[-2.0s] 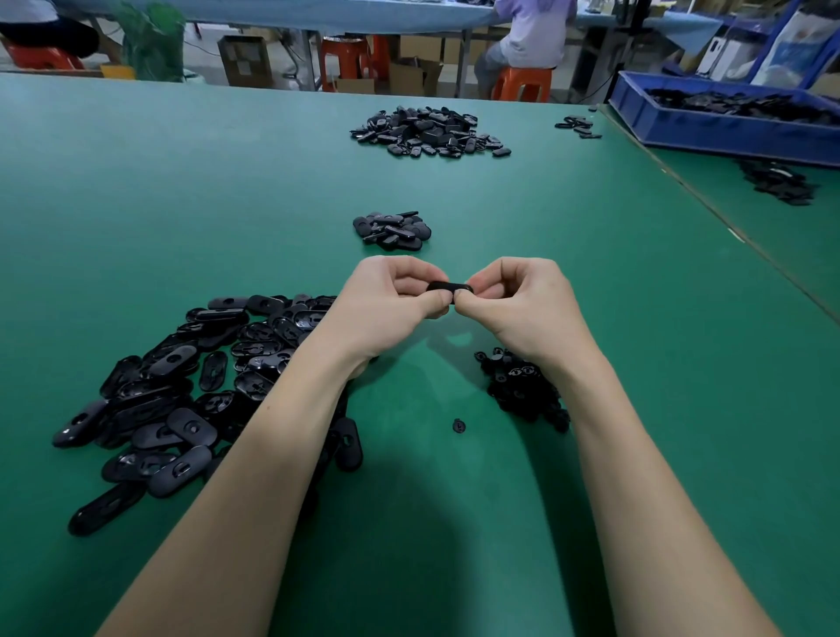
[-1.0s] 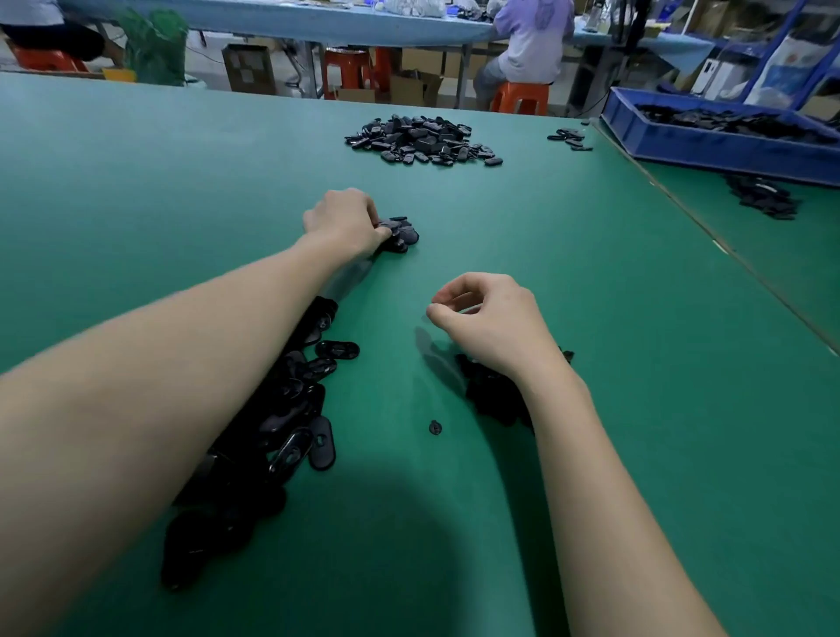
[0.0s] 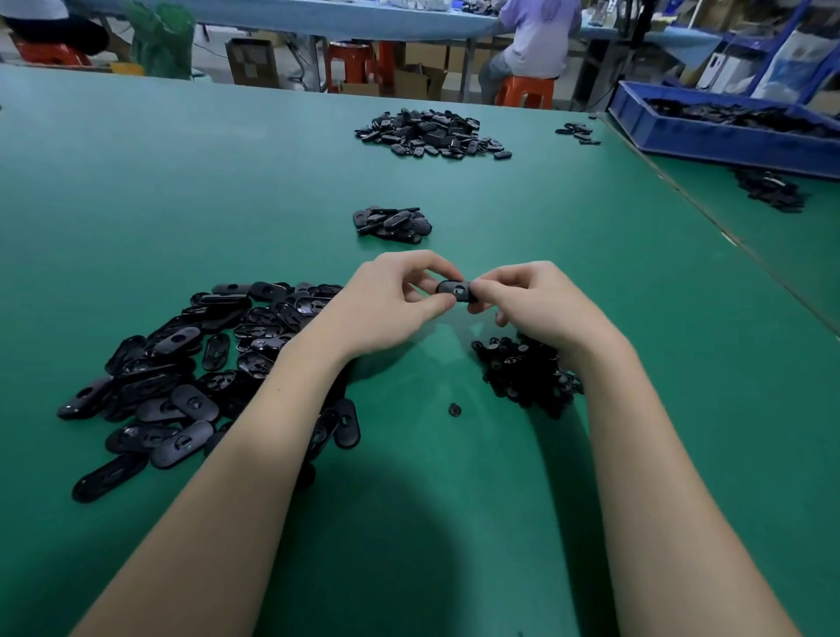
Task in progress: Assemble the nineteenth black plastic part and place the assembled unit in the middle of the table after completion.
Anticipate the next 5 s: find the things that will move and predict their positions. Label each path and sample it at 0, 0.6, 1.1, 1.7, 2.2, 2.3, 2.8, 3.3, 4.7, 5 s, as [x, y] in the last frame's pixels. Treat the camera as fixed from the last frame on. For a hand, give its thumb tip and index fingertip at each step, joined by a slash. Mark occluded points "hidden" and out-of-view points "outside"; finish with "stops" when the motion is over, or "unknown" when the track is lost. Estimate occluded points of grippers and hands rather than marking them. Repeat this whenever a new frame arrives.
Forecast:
black oval plastic shell: [454, 290] [442, 292] [443, 286] [443, 289] [444, 287] [446, 288] [446, 274] [442, 277] [388, 225] hidden
left hand: [450, 297]/[462, 285] [437, 298]/[445, 285] [442, 293]/[444, 279] [449, 302]/[445, 284] [452, 299]/[448, 283] [453, 301]/[448, 284] [440, 288]/[444, 275] [442, 292]/[446, 278] [392, 231]/[383, 226] [400, 211]/[389, 207]
right hand: [472, 285]/[464, 306] [478, 334]/[479, 332] [462, 285]/[463, 279] [450, 279]/[458, 284] [452, 280]/[460, 284] [451, 284]/[463, 286] [445, 280]/[464, 284] [449, 284]/[463, 288] [456, 296]/[459, 299] [442, 307]/[443, 311]

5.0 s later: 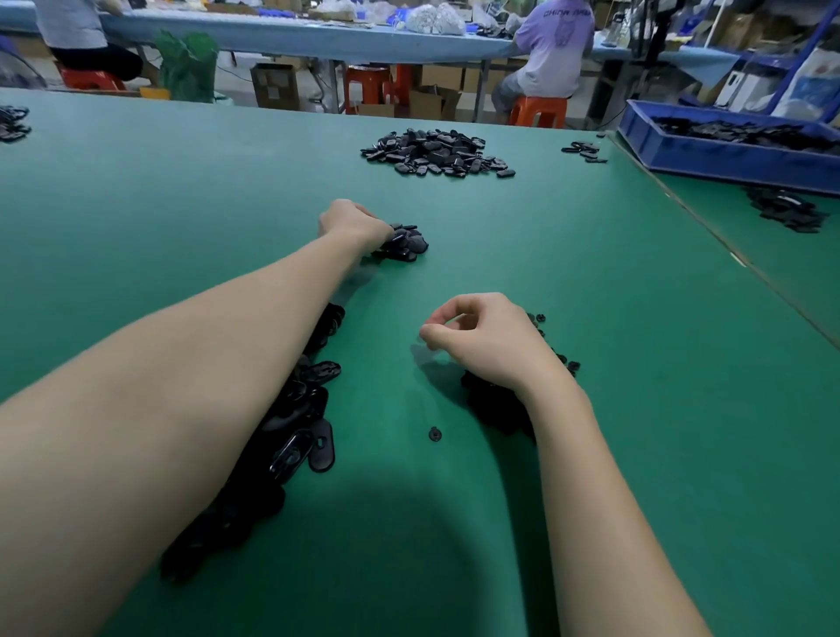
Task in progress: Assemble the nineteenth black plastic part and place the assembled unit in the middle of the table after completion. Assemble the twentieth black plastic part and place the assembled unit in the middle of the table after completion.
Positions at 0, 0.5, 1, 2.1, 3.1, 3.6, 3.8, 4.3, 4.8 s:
black oval plastic shell: [320, 372] [320, 372] [426, 314] [424, 306] [394, 286] [401, 284] [407, 284] [418, 286] [423, 290]
small round black plastic insert: hidden hidden hidden hidden [379, 349] [421, 328] [432, 297] [434, 290] hidden
left hand: [395, 230]/[384, 226] [383, 260]/[381, 268] [400, 279]/[412, 282] [408, 314]/[416, 294] [384, 297]/[386, 279] [392, 296]/[394, 276] [397, 296]/[397, 275] [413, 302]/[413, 277] [419, 307]/[423, 282]
right hand: [427, 327]/[429, 332] [354, 364]/[343, 348] [419, 321]/[425, 317] [453, 318]/[456, 320] [377, 345]/[374, 327] [427, 329]/[428, 327] [438, 303]/[435, 291] [438, 293]/[442, 292] [431, 287]/[440, 284]

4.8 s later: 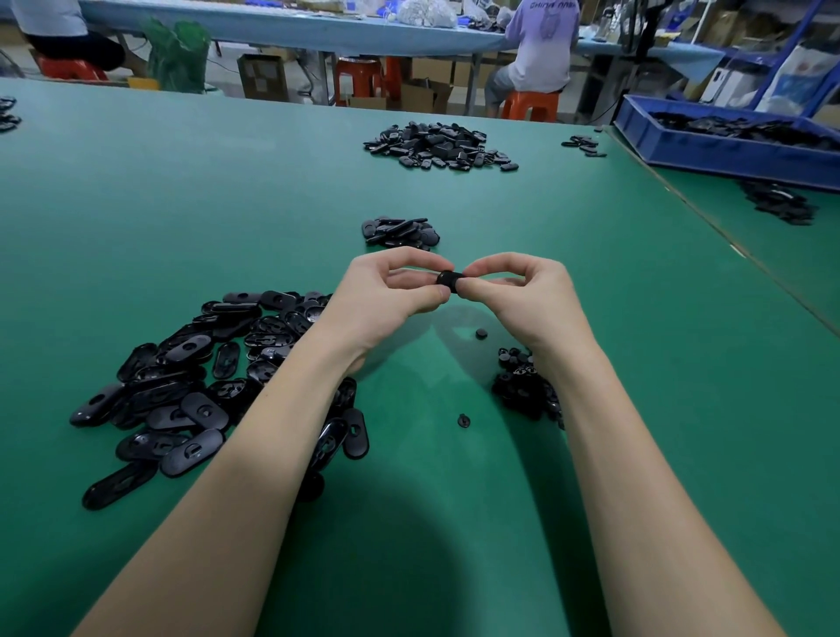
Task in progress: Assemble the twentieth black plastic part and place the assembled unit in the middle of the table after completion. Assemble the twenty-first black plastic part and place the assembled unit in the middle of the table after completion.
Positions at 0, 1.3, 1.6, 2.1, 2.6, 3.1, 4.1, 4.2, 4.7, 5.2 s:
black oval plastic shell: [449, 280] [441, 288] [422, 265] [408, 229] hidden hidden hidden hidden hidden hidden
small round black plastic insert: [482, 334] [482, 334] [482, 334] [482, 334] [482, 334] [482, 334] [477, 331] [474, 326] [455, 299] [459, 294]
left hand: [445, 297]/[448, 272] [439, 302]/[440, 281] [418, 274]/[414, 256] [401, 225]/[398, 218] [385, 246]/[389, 265] [345, 217]/[367, 267] [432, 303]/[441, 292] [428, 301]/[437, 292] [429, 304]/[426, 285] [441, 295]/[438, 283]
right hand: [456, 277]/[465, 274] [457, 283]/[461, 281] [463, 294]/[465, 294] [454, 309]/[455, 312] [412, 327]/[410, 327] [336, 331]/[326, 312] [482, 327]/[479, 327] [482, 321]/[482, 322] [460, 302]/[461, 300] [460, 295]/[461, 293]

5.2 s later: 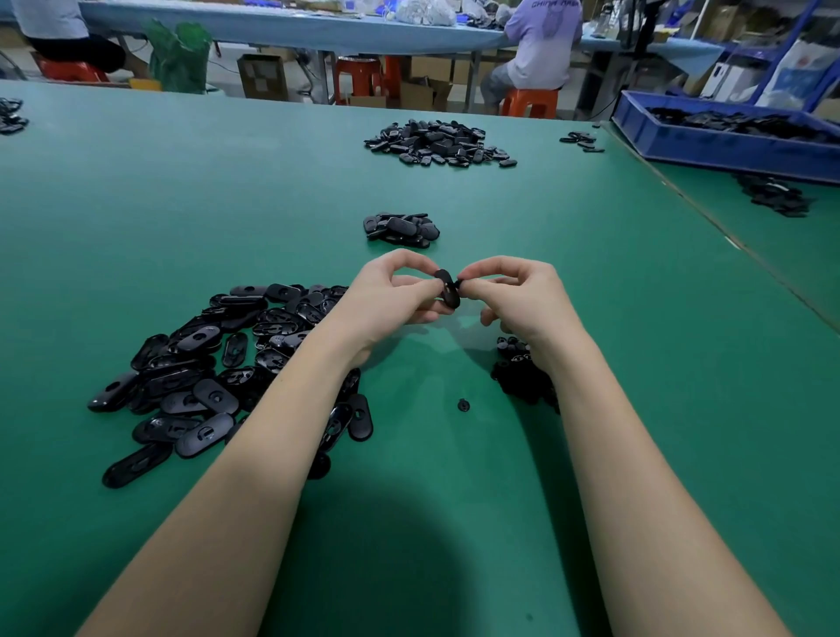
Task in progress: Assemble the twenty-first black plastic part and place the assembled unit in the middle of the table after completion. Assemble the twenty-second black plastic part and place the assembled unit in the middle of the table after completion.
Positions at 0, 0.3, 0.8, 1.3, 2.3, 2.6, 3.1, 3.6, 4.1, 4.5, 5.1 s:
black oval plastic shell: [448, 289] [445, 291] [444, 288] [440, 287] [446, 287] [445, 286] [445, 291] [432, 275] [404, 220] hidden hidden
left hand: [441, 286]/[439, 275] [440, 297]/[439, 278] [442, 306]/[441, 280] [437, 290]/[433, 279] [448, 301]/[445, 289] [448, 302]/[445, 288] [447, 305]/[445, 292] [435, 281]/[431, 273] [415, 206]/[398, 202] [386, 232]/[395, 232] [357, 301]/[377, 297]
right hand: [460, 285]/[460, 283] [455, 287]/[457, 288] [449, 288]/[461, 291] [444, 285]/[460, 291] [453, 292]/[464, 293] [452, 292]/[464, 291] [450, 297]/[464, 295] [458, 276]/[464, 283] [465, 288]/[463, 295] [455, 290]/[454, 295] [436, 308]/[437, 314]

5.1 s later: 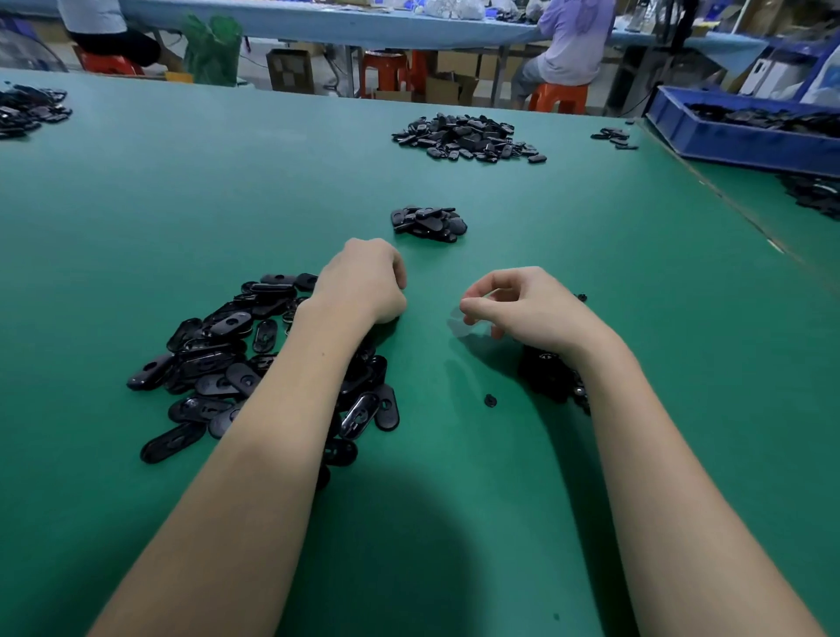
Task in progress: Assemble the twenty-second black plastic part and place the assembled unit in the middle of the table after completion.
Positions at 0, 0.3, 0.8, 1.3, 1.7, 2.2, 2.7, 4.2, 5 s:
black oval plastic shell: hidden hidden hidden [416, 286] [472, 279] [474, 292] [470, 290] [483, 278] [475, 278]
left hand: [386, 294]/[405, 289] [389, 287]/[410, 271] [389, 281]/[414, 278] [433, 272]/[435, 267] [461, 273]/[471, 265] [460, 309]/[465, 290] [457, 306]/[470, 278] [476, 281]/[479, 274] [475, 288]/[478, 276]
right hand: [465, 302]/[466, 309] [466, 303]/[467, 309] [466, 304]/[468, 312] [471, 292]/[471, 299] [477, 284]/[476, 286] [520, 309]/[521, 311] [523, 344]/[518, 335] [495, 280]/[497, 278] [478, 279]/[498, 283]

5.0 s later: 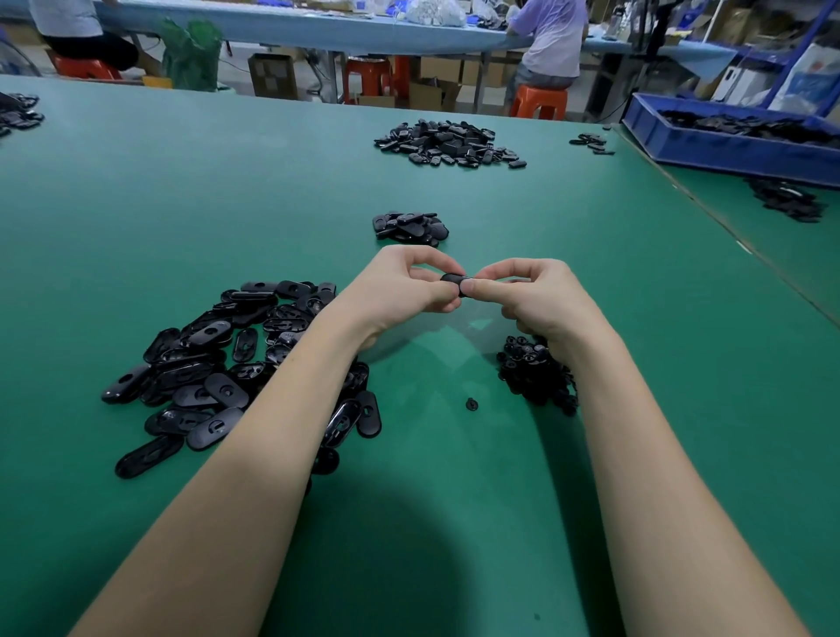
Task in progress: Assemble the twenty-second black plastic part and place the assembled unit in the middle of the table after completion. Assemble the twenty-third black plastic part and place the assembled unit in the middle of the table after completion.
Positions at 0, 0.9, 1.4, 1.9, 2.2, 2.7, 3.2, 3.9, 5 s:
black oval plastic shell: [454, 282] [457, 281] [456, 282] [441, 274] [414, 217] hidden hidden hidden hidden
black oval plastic shell: [373, 305] [373, 305] [373, 305] [373, 305] [373, 305] [373, 305] [386, 304] [455, 280] [455, 268]
small round black plastic insert: hidden hidden hidden hidden hidden hidden hidden [507, 342] [473, 273]
left hand: [454, 292]/[458, 279] [454, 295]/[460, 284] [459, 294]/[462, 287] [436, 280]/[438, 268] [423, 212]/[414, 208] [414, 221]/[404, 204] [372, 304]/[394, 288] [440, 285]/[454, 268] [456, 276]/[461, 256]
right hand: [457, 283]/[477, 287] [462, 286]/[478, 289] [458, 287]/[478, 290] [474, 276]/[479, 279] [467, 281]/[467, 286] [464, 283]/[464, 291] [469, 286]/[469, 292] [512, 336]/[509, 337] [476, 274]/[479, 272]

